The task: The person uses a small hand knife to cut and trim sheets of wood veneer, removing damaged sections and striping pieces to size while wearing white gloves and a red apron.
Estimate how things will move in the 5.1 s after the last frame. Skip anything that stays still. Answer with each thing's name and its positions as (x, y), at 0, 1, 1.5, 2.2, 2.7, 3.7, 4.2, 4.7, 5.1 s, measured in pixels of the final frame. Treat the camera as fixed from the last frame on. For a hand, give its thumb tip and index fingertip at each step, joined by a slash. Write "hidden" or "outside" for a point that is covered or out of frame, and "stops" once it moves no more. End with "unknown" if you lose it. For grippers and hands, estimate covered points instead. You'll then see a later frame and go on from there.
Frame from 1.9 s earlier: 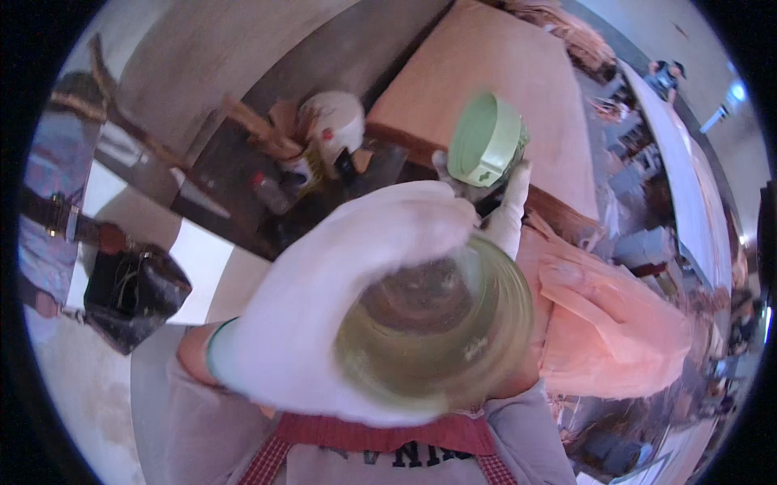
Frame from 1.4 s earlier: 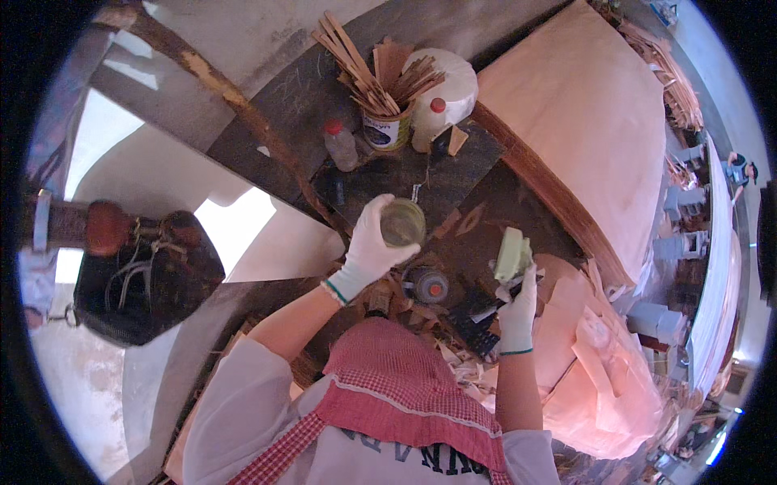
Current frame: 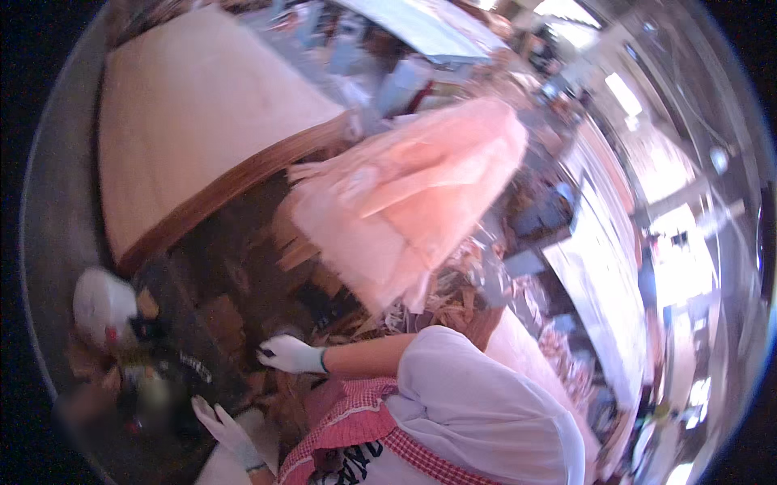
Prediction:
small black hand knife: (266, 353) (508, 291) (551, 237) (574, 199) (579, 193) (592, 197) (581, 225) (571, 220) (588, 212)
long bamboo stick: hidden (594, 212) (594, 212) (599, 204) (599, 210) (606, 200) (575, 186) (577, 189) (582, 185)
tape-patched veneer sheet: (601, 291) (601, 291) (601, 291) (601, 291) (601, 291) (616, 210) (615, 227) (612, 235) (612, 226)
left hand: (214, 406)/(194, 398) (494, 233)/(494, 229) (547, 178)/(546, 177) (564, 169)/(566, 165) (566, 180)/(563, 179) (594, 191)/(594, 190) (567, 184)/(564, 184) (570, 188)/(567, 189) (578, 188)/(576, 187)
right hand: (262, 358)/(267, 355) (505, 286)/(499, 292) (549, 234)/(544, 236) (573, 195)/(570, 196) (579, 190)/(574, 190) (598, 196)/(594, 198) (586, 227)/(585, 227) (575, 222)/(575, 222) (588, 206)/(586, 215)

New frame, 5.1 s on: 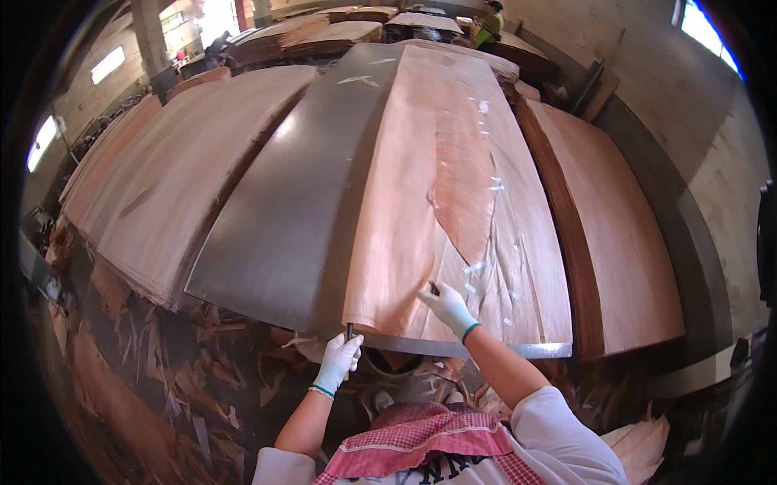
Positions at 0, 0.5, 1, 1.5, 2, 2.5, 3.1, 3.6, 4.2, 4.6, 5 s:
small black hand knife: (435, 290) (507, 292) (656, 287) (690, 292) (678, 321) (678, 308) (682, 314) (670, 310) (665, 328) stops
long bamboo stick: (350, 332) (501, 349) (663, 317) (694, 331) (682, 340) (678, 337) (683, 340) (671, 337) (668, 350) stops
tape-patched veneer sheet: (455, 200) (477, 209) (543, 195) (569, 231) (579, 240) (587, 250) (599, 265) (592, 264) (590, 275) (591, 283) (582, 289)
torn veneer strip: hidden hidden hidden (581, 162) (595, 191) (607, 204) (620, 227) (613, 223) (614, 234) (612, 234) (601, 231)
left hand: (360, 337)/(359, 344) (509, 364)/(499, 353) (589, 357)/(578, 354) (570, 339)/(566, 331) (536, 322)/(533, 312) (561, 317)/(557, 315) (591, 330)/(587, 330) (587, 321)/(582, 319) (579, 350)/(578, 351) (586, 344)/(582, 344) (576, 353)/(574, 354)
right hand: (416, 295)/(429, 285) (497, 286)/(497, 294) (663, 258)/(655, 254) (685, 290)/(680, 292) (678, 301)/(679, 307) (674, 306)/(673, 309) (679, 312)/(678, 315) (668, 310)/(667, 311) (663, 326)/(663, 326) stops

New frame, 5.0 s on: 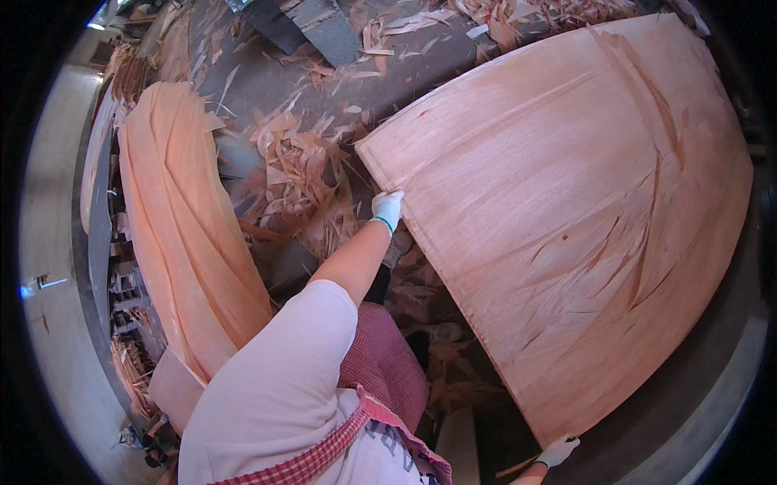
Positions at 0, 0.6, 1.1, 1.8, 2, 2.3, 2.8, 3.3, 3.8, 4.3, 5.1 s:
small black hand knife: (569, 440) (558, 418) (553, 414) hidden hidden hidden (565, 434) (497, 332) (629, 308) (613, 324) (597, 323)
long bamboo stick: (516, 467) (505, 443) (506, 433) (528, 449) (534, 470) (678, 384) (687, 342) (614, 232) (547, 153) (540, 156) (529, 159)
tape-patched veneer sheet: (571, 212) (528, 259) (527, 266) (592, 221) stops
torn veneer strip: (658, 133) hidden hidden (670, 195) (670, 195) (670, 195) (670, 195) (670, 195) (655, 239) (652, 244) (645, 254)
left hand: (403, 189)/(403, 190) (388, 189)/(386, 190) (381, 183)/(379, 181) (463, 292)/(474, 269) (460, 291)/(471, 267) (460, 291)/(471, 267) (456, 291)/(470, 270) (564, 292)/(557, 290) (439, 223)/(432, 224) stops
right hand: (573, 432)/(575, 437) (555, 415)/(560, 419) (552, 408)/(555, 414) (506, 458)/(501, 464) (526, 473)/(521, 479) (551, 469)/(545, 475) (568, 427)/(559, 435) (496, 322)/(489, 325) (624, 301)/(627, 305) (620, 294)/(622, 295) (607, 297)/(604, 299)

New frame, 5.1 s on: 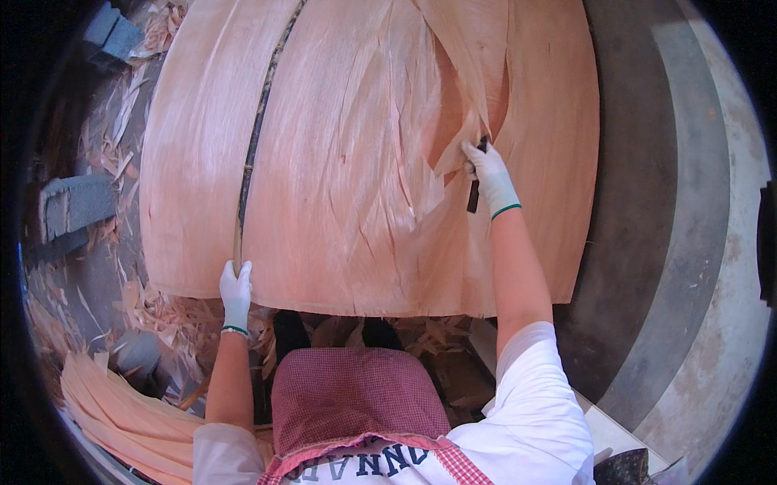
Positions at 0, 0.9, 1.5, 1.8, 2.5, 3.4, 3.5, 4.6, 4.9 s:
small black hand knife: (476, 179) (423, 197) (429, 191) (462, 195) (43, 226) (220, 379) (222, 379) (231, 374) (268, 367)
long bamboo stick: (259, 121) (256, 135) (256, 141) (255, 139) (82, 198) (71, 138) (73, 136) (168, 114) (252, 101)
torn veneer strip: (461, 67) (390, 131) (395, 140) (423, 110) (163, 46) (122, 307) (118, 303) (133, 290) (143, 287)
left hand: (247, 263)/(245, 269) (248, 261)/(245, 267) (250, 259)/(247, 266) (250, 255)/(246, 262) (131, 392)/(131, 391) (131, 390)/(137, 399) (133, 390)/(138, 399) (189, 381)/(186, 373) (212, 358)/(210, 354)
right hand: (459, 148)/(461, 150) (401, 208)/(420, 193) (419, 193)/(430, 189) (444, 172)/(441, 168) (45, 244)/(42, 224) (211, 400)/(223, 373) (213, 399)/(224, 373) (225, 392)/(237, 374) (256, 386)/(272, 367)

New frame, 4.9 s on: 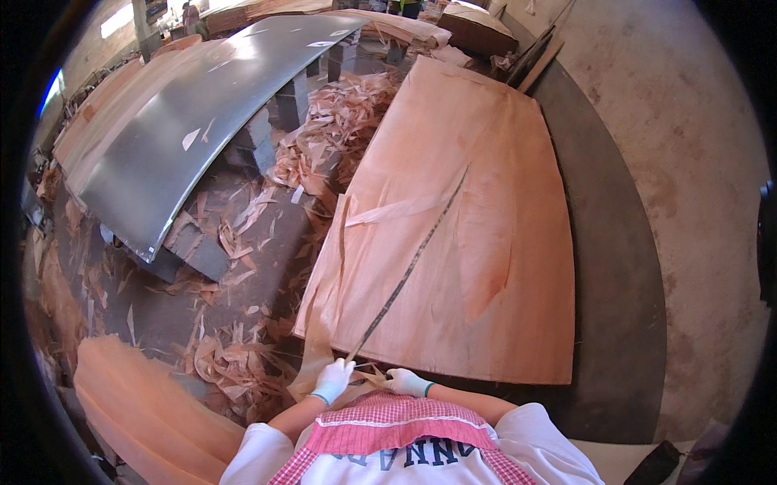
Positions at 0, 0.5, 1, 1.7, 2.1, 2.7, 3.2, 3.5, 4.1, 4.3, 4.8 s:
small black hand knife: (387, 376) (388, 383) hidden hidden (259, 336) (204, 242) (157, 188) (118, 189) (74, 201) (68, 197) (69, 194)
long bamboo stick: (419, 252) (460, 256) (419, 272) (272, 265) (193, 245) (130, 266) (87, 252) (79, 235) (56, 209) (54, 211) (42, 192)
torn veneer strip: (322, 315) (323, 316) (320, 325) (237, 341) (140, 299) (74, 297) hidden hidden hidden hidden hidden
left hand: (352, 366)/(342, 370) (364, 374)/(352, 375) (336, 376)/(325, 377) (167, 356)/(168, 358) unknown
right hand: (378, 384)/(385, 381) (381, 389)/(388, 386) (368, 384)/(373, 381) (214, 372)/(216, 358) (251, 342)/(258, 341) (208, 200)/(200, 201) (159, 164)/(154, 166) (118, 163)/(116, 166) (73, 184)/(73, 187) (66, 192)/(67, 194) (67, 195)/(67, 196)

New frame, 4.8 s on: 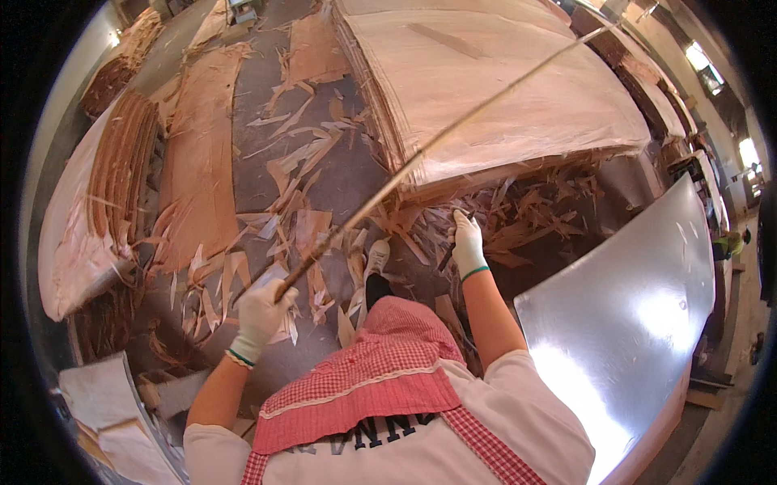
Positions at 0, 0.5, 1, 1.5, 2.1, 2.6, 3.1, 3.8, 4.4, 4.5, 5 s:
small black hand knife: (467, 218) (476, 182) (481, 157) (463, 160) (483, 114) (416, 57) (389, 56) (405, 67) (413, 45) (419, 45) (407, 47)
long bamboo stick: (419, 155) (416, 52) (413, 48) (416, 56) (416, 56) (380, 66) (377, 55) (373, 41) (378, 39) (380, 38) (348, 15)
large split veneer sheet: (498, 85) (476, 94) (443, 78) (430, 86) (429, 71) (453, 29) (451, 34) (434, 24) (418, 10) (421, 11) (440, 0)
left hand: (295, 292)/(285, 292) (297, 142)/(293, 143) (324, 89)/(318, 93) (382, 110)/(392, 108) (394, 135)/(403, 135) (363, 93)/(358, 95) (369, 100)/(366, 102) (373, 67)/(371, 72) (354, 24)/(362, 28) (355, 22)/(361, 26) (370, 8)/(374, 10)
right hand: (456, 208)/(453, 207) (427, 188)/(424, 192) (475, 154)/(474, 156) (455, 158)/(454, 160) (477, 112)/(476, 113) (413, 54)/(413, 57) (387, 56)/(390, 59) (400, 61)/(405, 69) (426, 39)/(426, 41) (429, 39)/(429, 42) (432, 45)/(435, 48)

